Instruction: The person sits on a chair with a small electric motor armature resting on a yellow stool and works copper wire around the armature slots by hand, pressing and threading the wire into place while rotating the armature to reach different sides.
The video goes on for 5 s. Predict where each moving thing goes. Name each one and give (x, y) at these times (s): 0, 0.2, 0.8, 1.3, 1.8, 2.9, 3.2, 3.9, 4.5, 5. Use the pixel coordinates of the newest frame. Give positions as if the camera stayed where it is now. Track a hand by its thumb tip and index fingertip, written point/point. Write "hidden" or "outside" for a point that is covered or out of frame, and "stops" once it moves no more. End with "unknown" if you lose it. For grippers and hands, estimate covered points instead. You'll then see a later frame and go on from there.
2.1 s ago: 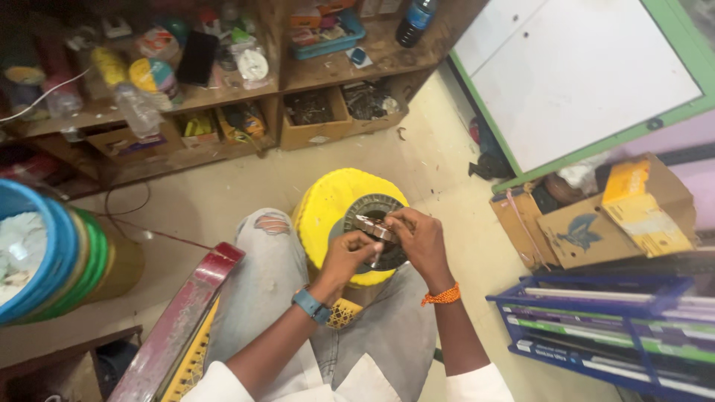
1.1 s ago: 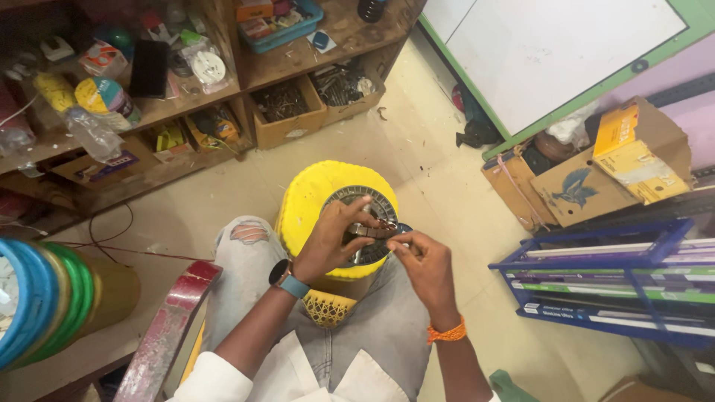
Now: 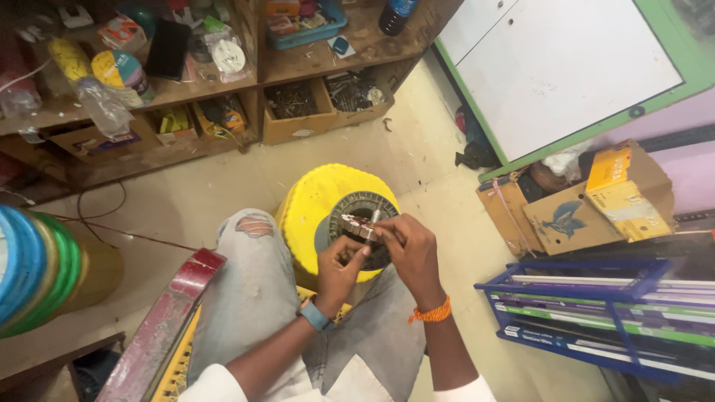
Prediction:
thin copper winding wire: (373, 233) (373, 222) (393, 239) (381, 261) (389, 256) (397, 228) (390, 250) (382, 272) (378, 220) (394, 250)
left hand: (368, 249)/(364, 253) (369, 244)/(364, 249) (379, 254)/(385, 220) (374, 256)/(385, 247) (372, 253)/(365, 254) (375, 251)/(379, 229) (374, 251)/(381, 231) (372, 259)/(365, 259) (364, 245)/(356, 248) (373, 250)/(382, 228)
right hand: (381, 232)/(382, 227) (380, 221)/(380, 218) (397, 241)/(399, 238) (382, 263)/(384, 260) (396, 260)/(399, 257) (399, 226)/(401, 225) (394, 252)/(397, 249) (387, 276)/(389, 272) (385, 219)/(385, 217) (399, 253)/(400, 251)

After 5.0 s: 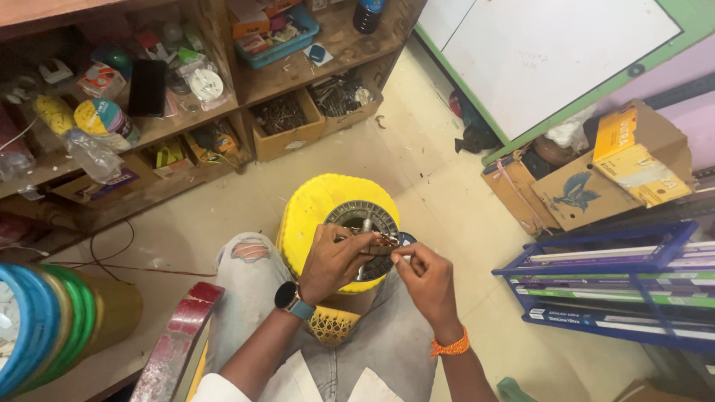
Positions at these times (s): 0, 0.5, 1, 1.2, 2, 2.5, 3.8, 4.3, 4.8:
copper-wound motor armature: (370, 241) (365, 239) (363, 236) (361, 235) (354, 236) (358, 229) (359, 236) stops
thin copper winding wire: (392, 255) (377, 259) (370, 257) (373, 264) (365, 226) (377, 215) hidden (374, 270) (375, 253)
left hand: (371, 258)/(375, 235) (371, 255)/(377, 238) (361, 255)/(374, 252) (367, 257)/(365, 255) (365, 250)/(361, 253) (358, 237)/(348, 230) (365, 250)/(377, 241) (364, 265)/(373, 257) (369, 260)/(367, 254)
right hand: (397, 257)/(399, 255) (383, 267)/(382, 261) (367, 260)/(366, 249) (372, 265)/(372, 256) (370, 226)/(370, 221) (376, 211)/(383, 205) (343, 232)/(346, 224) (377, 266)/(381, 257) (381, 254)/(384, 248)

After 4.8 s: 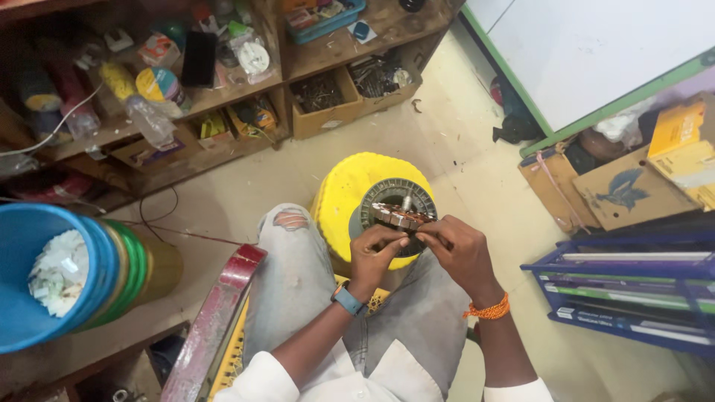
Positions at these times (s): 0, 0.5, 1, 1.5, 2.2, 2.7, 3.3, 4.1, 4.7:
thin copper winding wire: (412, 233) (413, 204) (430, 227) (418, 240) (436, 250) (413, 199) (433, 226) (414, 252) (405, 213)
left hand: (405, 241)/(403, 234) (404, 230)/(400, 230) (415, 237)/(420, 214) (414, 242)/(421, 222) (408, 244)/(404, 241) (404, 231)/(397, 235) (409, 236)/(417, 211) (404, 249)/(417, 241) (403, 235)/(400, 234)
right hand: (420, 234)/(423, 228) (418, 204)/(417, 199) (433, 230)/(436, 225) (422, 243)/(426, 238) (444, 254)/(449, 250) (417, 197)/(418, 195) (438, 228)/(439, 226) (416, 252)/(418, 249) (411, 211)/(413, 207)

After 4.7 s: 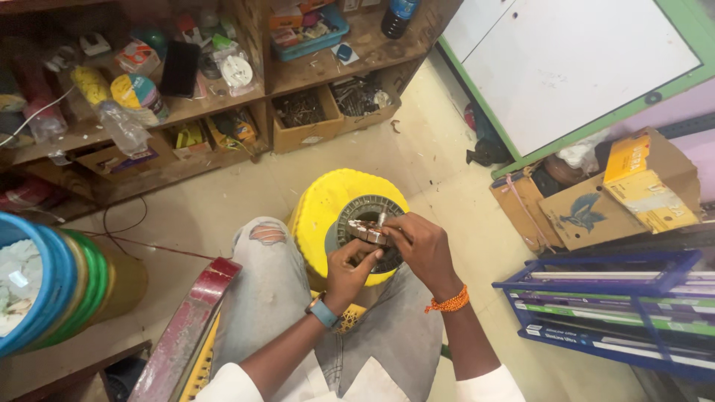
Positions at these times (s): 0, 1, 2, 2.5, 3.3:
thin copper winding wire: (382, 230) (396, 251) (390, 271) (386, 225) (397, 253)
left hand: (379, 252)/(376, 251) (383, 253)/(389, 234) (383, 263)/(381, 256) (380, 249)/(379, 253) (381, 253)/(387, 230)
right hand: (388, 228)/(390, 224) (400, 254)/(402, 250) (396, 272)/(400, 268) (388, 224)/(392, 225) (398, 256)/(402, 258)

